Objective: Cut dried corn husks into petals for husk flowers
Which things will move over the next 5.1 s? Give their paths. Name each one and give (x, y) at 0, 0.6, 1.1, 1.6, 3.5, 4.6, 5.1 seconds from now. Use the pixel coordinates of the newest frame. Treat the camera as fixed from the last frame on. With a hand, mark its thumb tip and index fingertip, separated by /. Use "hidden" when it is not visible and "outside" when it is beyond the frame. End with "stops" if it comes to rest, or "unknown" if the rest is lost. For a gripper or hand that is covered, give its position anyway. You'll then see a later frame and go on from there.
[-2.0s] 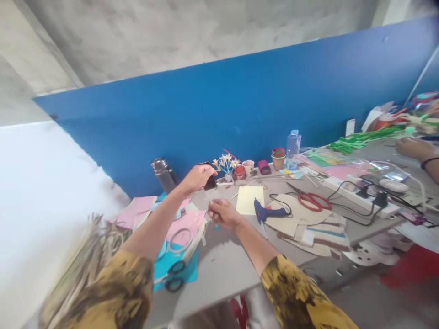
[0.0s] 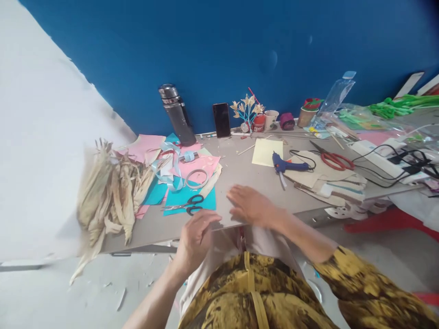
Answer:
left hand: (207, 225)/(220, 225) (216, 229)/(221, 234) (210, 165)/(211, 164) (212, 172)/(208, 174) (217, 177)/(218, 178) (216, 174)/(216, 177) (216, 173)/(216, 177)
right hand: (233, 213)/(229, 198) (267, 238)/(275, 250) (258, 217)/(262, 226) (237, 176)/(236, 179) unknown

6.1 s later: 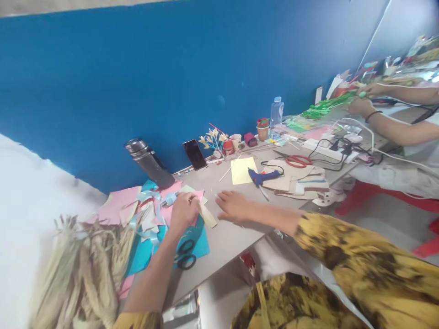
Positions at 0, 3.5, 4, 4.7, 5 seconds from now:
right hand: (220, 217)/(220, 203) (197, 235)/(196, 235) (219, 233)/(198, 212) (233, 220)/(231, 220) (214, 211)/(229, 220)

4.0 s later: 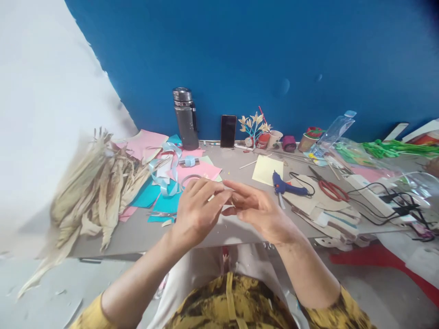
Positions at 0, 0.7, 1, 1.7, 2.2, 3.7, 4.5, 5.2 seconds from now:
short cut corn husk piece: (212, 194) (212, 194) (212, 194) (212, 194) (206, 167) hidden (177, 178) (177, 178)
right hand: (236, 216)/(223, 185) (250, 210)/(246, 209) (235, 192)/(244, 208) (215, 168)/(219, 179) (212, 172)/(213, 179) (209, 184)/(214, 187) (210, 167)/(215, 173) (211, 172)/(212, 175)

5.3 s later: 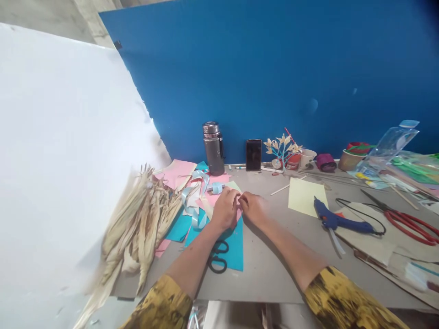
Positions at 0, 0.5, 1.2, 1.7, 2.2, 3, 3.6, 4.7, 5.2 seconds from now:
dried corn husk bundle: (126, 218) (126, 218) (126, 218) (126, 218) (126, 218) (127, 208) hidden (220, 178) (227, 190)
pointed corn husk leaves: hidden hidden hidden hidden hidden hidden hidden (253, 168) (264, 179)
left hand: (237, 196)/(241, 198) (238, 197)/(243, 198) (239, 192)/(240, 192) (238, 193)/(236, 190) (235, 198)/(241, 197) (121, 223)/(124, 227) unknown
right hand: (241, 199)/(241, 202) (241, 199)/(240, 200) (239, 197)/(238, 199) (242, 197)/(237, 196) (243, 198)/(241, 200) (240, 198)/(237, 198) (237, 198)/(236, 207) (247, 185)/(248, 191) (250, 178)/(246, 190)

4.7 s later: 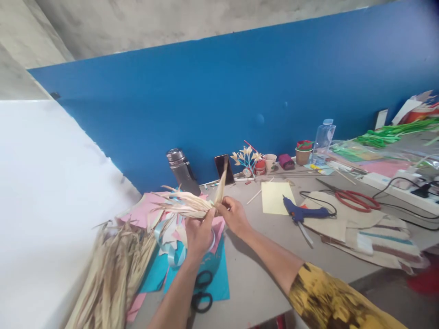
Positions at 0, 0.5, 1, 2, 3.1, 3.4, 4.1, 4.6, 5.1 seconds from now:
dried corn husk bundle: (189, 205) (195, 217) (181, 221) (196, 212) (97, 208) (56, 207) (90, 252) stops
pointed corn husk leaves: (221, 186) (235, 193) (248, 188) (229, 189) (230, 203) (230, 207) (226, 212) (225, 214) (222, 209)
left hand: (213, 208)/(214, 208) (223, 213)/(219, 211) (219, 222)/(219, 223) (215, 215)/(210, 206) unknown
right hand: (218, 204)/(221, 209) (221, 195)/(220, 208) (241, 180)/(240, 191) (220, 202)/(220, 203) unknown

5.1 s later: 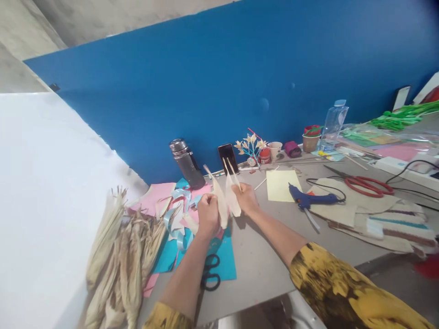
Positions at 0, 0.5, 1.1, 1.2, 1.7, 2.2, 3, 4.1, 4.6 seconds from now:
pointed corn husk leaves: (226, 198) (223, 202) (224, 202) (224, 202) (219, 202) (218, 201) (222, 190) (226, 215) (226, 218)
left hand: (215, 198)/(217, 200) (223, 197)/(223, 203) (218, 197)/(221, 203) (219, 197)/(221, 203) (213, 196)/(216, 201) (208, 193)/(211, 196) (232, 204)/(226, 203) (226, 200)/(224, 209) (222, 198)/(220, 200)
right hand: (233, 186)/(236, 195) (226, 194)/(227, 200) (226, 193)/(228, 198) (226, 191)/(229, 198) (222, 198)/(228, 205) (223, 198)/(230, 205) (229, 191)/(231, 198) (221, 195)/(223, 198) (224, 197)/(222, 198)

